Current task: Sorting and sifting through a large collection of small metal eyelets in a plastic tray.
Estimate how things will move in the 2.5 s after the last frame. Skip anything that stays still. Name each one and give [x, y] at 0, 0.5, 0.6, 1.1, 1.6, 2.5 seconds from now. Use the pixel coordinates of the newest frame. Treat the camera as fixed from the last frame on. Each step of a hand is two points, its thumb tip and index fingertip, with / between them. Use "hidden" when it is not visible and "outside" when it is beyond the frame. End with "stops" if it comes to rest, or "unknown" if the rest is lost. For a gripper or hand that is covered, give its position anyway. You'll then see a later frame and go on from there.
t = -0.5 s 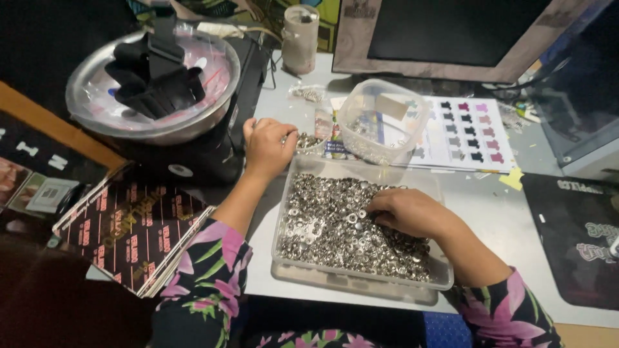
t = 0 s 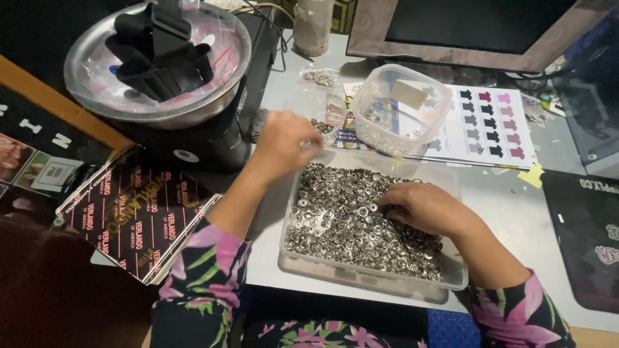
left hand: [321, 143]/[323, 142] [308, 201]/[310, 208] [309, 201]/[309, 209] [316, 193]/[316, 203] [315, 194]/[320, 201] [336, 214]/[347, 209]

